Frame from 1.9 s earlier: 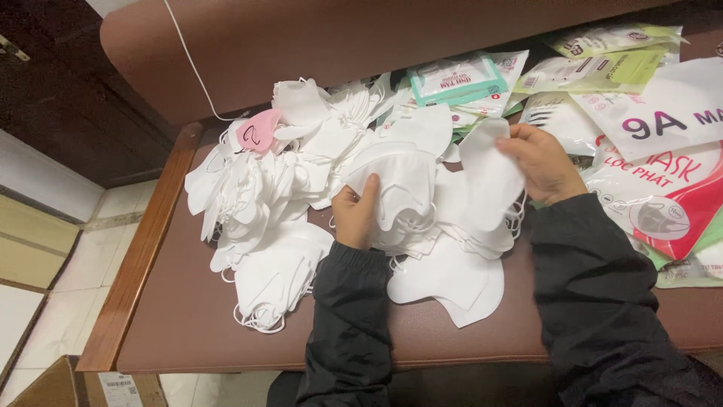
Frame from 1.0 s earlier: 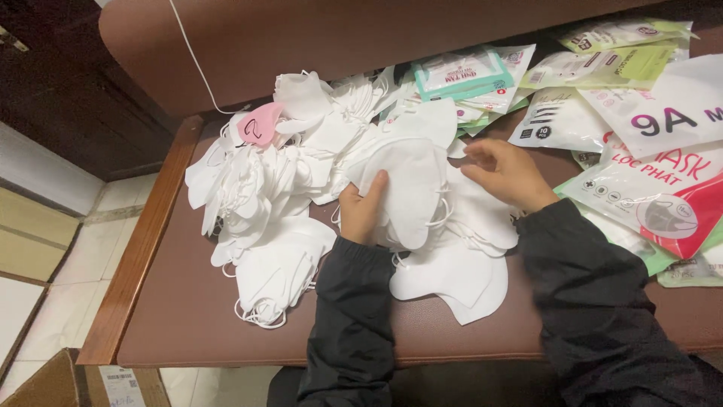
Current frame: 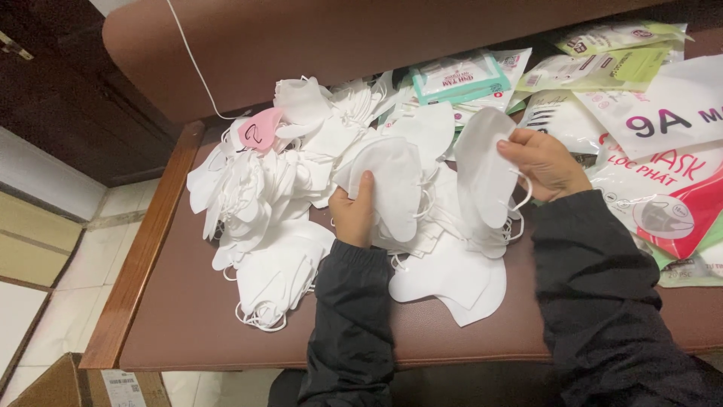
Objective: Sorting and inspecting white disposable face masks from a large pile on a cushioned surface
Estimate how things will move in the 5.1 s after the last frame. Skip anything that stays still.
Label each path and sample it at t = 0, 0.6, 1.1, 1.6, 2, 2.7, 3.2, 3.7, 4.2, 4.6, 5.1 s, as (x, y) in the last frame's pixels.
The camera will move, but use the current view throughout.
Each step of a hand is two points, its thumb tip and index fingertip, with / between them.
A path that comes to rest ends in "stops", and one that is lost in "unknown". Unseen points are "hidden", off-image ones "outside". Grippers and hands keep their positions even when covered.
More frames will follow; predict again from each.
stack of white face masks: (391, 190) (402, 193) (404, 193) (399, 194) (412, 205) (419, 203) (395, 191) (407, 200) (417, 196) (407, 194) (414, 189)
white face mask: (488, 167) (403, 187) (405, 190) (399, 191) hidden hidden hidden hidden hidden hidden hidden
white face mask: hidden (474, 211) (475, 205) (482, 162) (437, 191) (428, 192) (396, 182) (408, 191) hidden hidden hidden
white face mask: hidden hidden hidden hidden hidden hidden (472, 214) (494, 154) (428, 185) (406, 186) (414, 183)
left hand: (368, 173)/(365, 176) (377, 173)/(372, 172) (378, 175)/(373, 172) (375, 175)/(368, 173) (402, 176)/(397, 175) (408, 178)/(400, 175) (362, 172)/(353, 164) (386, 180)/(376, 175) (405, 173)/(401, 178) (385, 179)/(367, 173) (401, 191)/(397, 179)
right hand: (493, 144)/(493, 139) (467, 183)/(481, 152) (476, 185)/(483, 174) (501, 132)/(504, 127) (450, 155)/(454, 153) (440, 158)/(445, 158) (457, 204)/(469, 165) (507, 130)/(521, 121) (439, 159)/(452, 154) (442, 159)/(451, 140) (445, 168)/(454, 139)

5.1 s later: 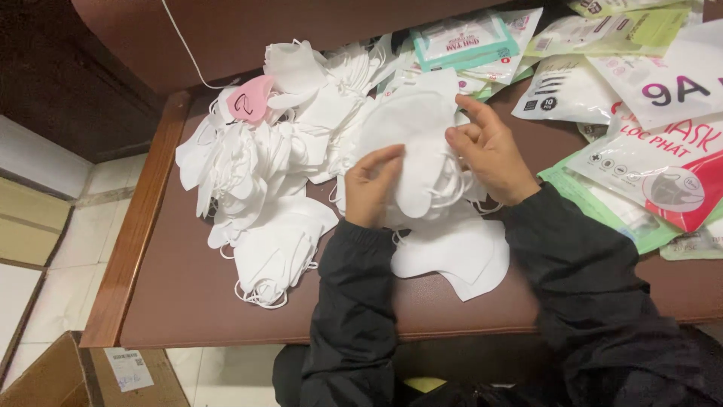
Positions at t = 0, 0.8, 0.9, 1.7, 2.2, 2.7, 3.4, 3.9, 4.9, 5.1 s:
stack of white face masks: (416, 156) (394, 149) (394, 152) (408, 165) (382, 153) (387, 153) (403, 163) (389, 158) (399, 164) (354, 152)
white face mask: (416, 149) (392, 142) (391, 144) hidden hidden hidden hidden hidden hidden hidden
white face mask: (445, 249) (445, 249) (441, 233) (418, 174) (386, 153) (391, 155) hidden hidden hidden hidden
white face mask: (483, 274) (483, 274) (483, 274) (483, 274) (483, 274) (451, 248) (413, 178) (406, 161) hidden hidden
white face mask: hidden (470, 178) (470, 178) (470, 178) (470, 178) (470, 178) (470, 178) (478, 179) (429, 164) (367, 146)
left hand: (402, 159)/(398, 146) (381, 154)/(375, 142) (384, 156)/(379, 144) (404, 156)/(400, 158) (368, 153)/(317, 117) (373, 159)/(374, 142) (399, 160)/(395, 157) (373, 161)/(371, 143) (385, 150)/(383, 153) (329, 150)/(329, 149)
right hand: (450, 133)/(459, 101) (476, 230)/(467, 197) (484, 208)/(470, 190) (439, 159)/(448, 137) (452, 269)/(433, 232) (467, 271)/(455, 258) (418, 144)/(429, 96) (473, 174)/(481, 154) (455, 114)/(454, 119) (419, 151)/(439, 121)

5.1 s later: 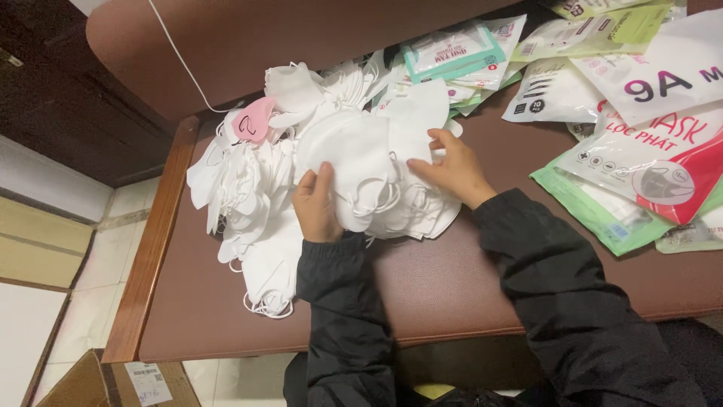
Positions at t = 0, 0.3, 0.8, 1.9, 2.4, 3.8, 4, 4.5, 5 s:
stack of white face masks: (350, 167) (349, 167) (371, 172) (358, 164) (372, 171) (364, 166) (383, 173) stops
white face mask: (416, 164) (419, 163) (400, 141) (363, 156) hidden hidden hidden hidden hidden
white face mask: hidden hidden hidden (437, 136) (409, 155) (367, 163) hidden hidden hidden
white face mask: hidden hidden hidden hidden hidden (422, 128) (391, 163) (379, 167) (380, 172)
left hand: (326, 168)/(327, 166) (325, 168)/(327, 167) (353, 159)/(353, 161) (334, 162)/(328, 163) (358, 156)/(352, 159) (341, 157)/(329, 153) (366, 152)/(349, 148) (353, 158)/(342, 156) (361, 158)/(349, 157)
right hand: (411, 163)/(430, 133) (426, 152)/(434, 138) (430, 130)/(444, 121) (475, 108)/(474, 104) (437, 126)/(437, 126) (454, 112)/(459, 109) (426, 136)/(430, 131) (422, 164)/(436, 142) (443, 137)/(450, 130)

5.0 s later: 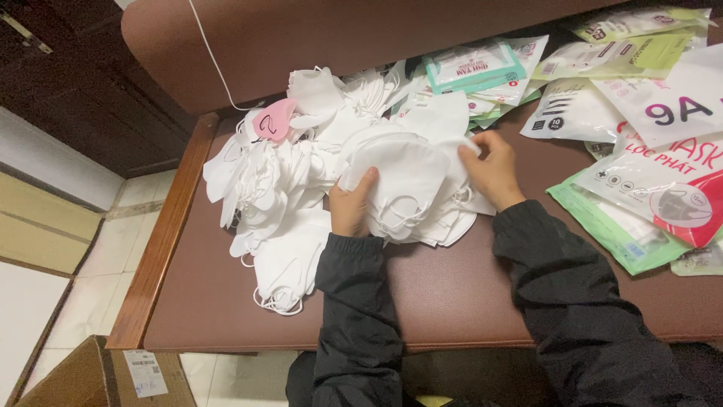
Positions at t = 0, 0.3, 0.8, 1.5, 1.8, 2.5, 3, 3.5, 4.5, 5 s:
stack of white face masks: (395, 183) (394, 181) (390, 175) (414, 188) (421, 182) (351, 167) (352, 168) (361, 170) (366, 169) (379, 177)
white face mask: (461, 170) (487, 130) (480, 150) (426, 178) (425, 179) (346, 164) (352, 166) hidden hidden hidden
white face mask: hidden hidden hidden hidden hidden (404, 162) (428, 164) (421, 142) (437, 131) (393, 170)
left hand: (380, 164)/(367, 162) (380, 170)/(364, 168) (371, 166)/(360, 158) (415, 169)/(352, 148) (411, 175)/(409, 162) (327, 171)/(322, 160) (338, 171)/(332, 161) (351, 164)/(350, 159) (347, 165)/(342, 155) (358, 163)/(359, 159)
right hand: (460, 149)/(467, 143) (516, 114)/(516, 115) (489, 121)/(491, 130) (448, 143)/(463, 141) (466, 133)/(467, 134) (400, 185)/(408, 150) (448, 147)/(454, 126) (449, 124)/(451, 121) (478, 111)/(473, 112) (430, 140)/(427, 138)

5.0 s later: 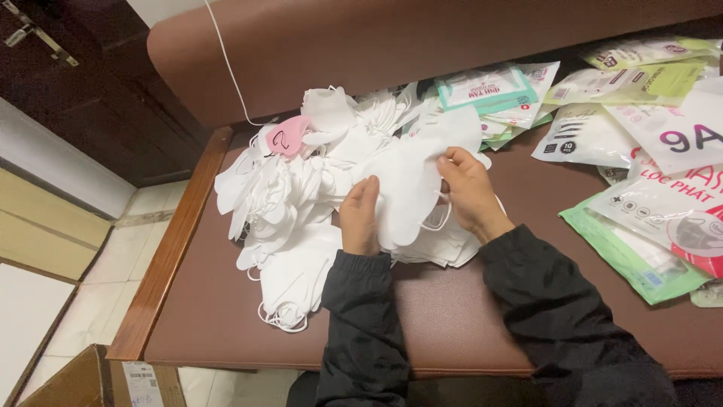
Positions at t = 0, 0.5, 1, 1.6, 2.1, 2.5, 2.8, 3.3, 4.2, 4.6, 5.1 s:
stack of white face masks: (393, 194) (376, 189) (374, 188) (390, 190) (382, 188) (385, 189) (384, 188) (380, 190) (391, 195) (389, 196) (385, 191)
white face mask: (407, 189) (377, 187) (375, 186) hidden hidden hidden hidden hidden hidden hidden hidden
white face mask: hidden (437, 176) (447, 143) (393, 183) (383, 182) (386, 184) (386, 184) (380, 185) hidden hidden hidden
white face mask: hidden hidden hidden hidden (442, 179) (443, 176) (443, 165) (457, 132) (391, 189) (389, 189) hidden
white face mask: hidden hidden hidden hidden hidden hidden hidden (445, 184) (445, 184) (445, 177) (447, 153)
left hand: (373, 180)/(373, 176) (354, 184)/(352, 181) (351, 184)/(349, 181) (372, 179)/(369, 181) (362, 178)/(360, 181) (366, 178)/(364, 180) (366, 177)/(364, 180) (360, 181)/(359, 184) (371, 185)/(365, 187) (372, 187)/(359, 186) (371, 183)/(369, 182)
right hand: (443, 161)/(441, 159) (438, 183)/(462, 146) (466, 145)/(471, 140) (443, 156)/(448, 155) (452, 182)/(465, 154) (451, 185)/(464, 161) (458, 176)/(465, 163) (481, 137)/(479, 131) (441, 181)/(461, 155) (456, 171)/(478, 139) (478, 138)/(488, 122)

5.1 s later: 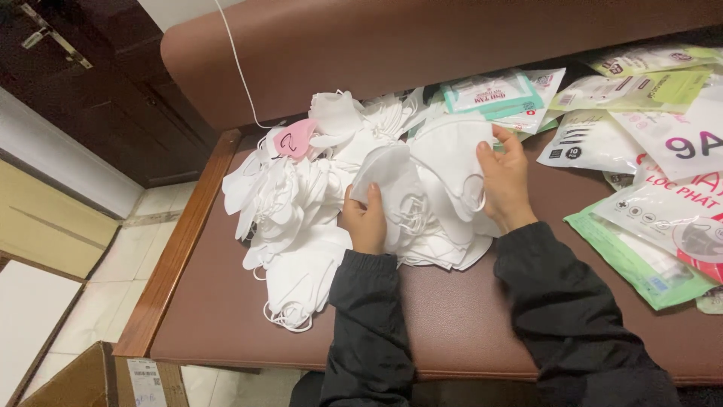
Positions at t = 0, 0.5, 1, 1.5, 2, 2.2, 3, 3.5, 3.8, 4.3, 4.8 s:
stack of white face masks: (390, 194) (412, 206) (413, 209) (408, 197) (390, 191) (390, 191) (402, 200) (393, 197) stops
white face mask: (452, 158) (426, 172) (435, 167) (409, 183) (390, 180) (391, 180) hidden hidden hidden hidden hidden
white face mask: hidden hidden hidden hidden (450, 197) (450, 198) (407, 194) (393, 193) stops
white face mask: hidden hidden hidden hidden hidden hidden hidden (450, 180) (447, 176) (449, 177) (452, 139)
left hand: (376, 187)/(374, 186) (393, 189)/(389, 172) (382, 201)/(389, 189) (382, 182)/(379, 183) (364, 182)/(359, 182) (362, 189)/(342, 174) (385, 182)/(379, 181) (370, 183)/(368, 183) stops
right hand: (483, 144)/(492, 128) (454, 155)/(456, 152) (466, 150)/(464, 149) (456, 149)/(456, 151) (444, 190)/(470, 158) (454, 184)/(469, 161) (436, 162)/(437, 164) (447, 183)/(475, 159) (453, 178)/(461, 167) (451, 182)/(466, 161) (483, 157)/(477, 127)

